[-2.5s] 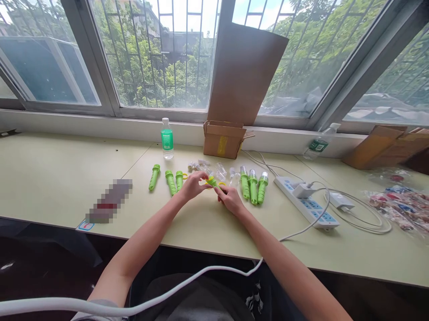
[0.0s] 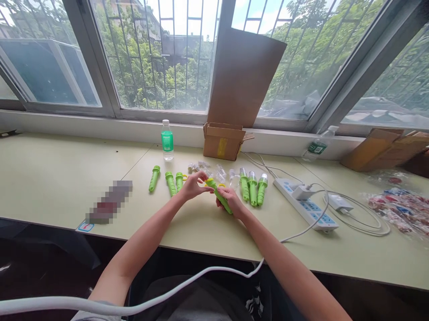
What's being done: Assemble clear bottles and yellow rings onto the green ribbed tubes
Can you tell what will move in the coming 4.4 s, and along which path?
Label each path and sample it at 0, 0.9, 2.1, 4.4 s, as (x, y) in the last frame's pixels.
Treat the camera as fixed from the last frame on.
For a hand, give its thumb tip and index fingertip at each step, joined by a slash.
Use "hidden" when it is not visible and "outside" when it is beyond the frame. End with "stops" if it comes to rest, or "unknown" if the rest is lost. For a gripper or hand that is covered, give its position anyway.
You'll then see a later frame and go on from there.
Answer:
right hand: (218, 188)/(212, 195) (220, 186)/(212, 194) (212, 196)/(215, 199) (271, 206)/(255, 188)

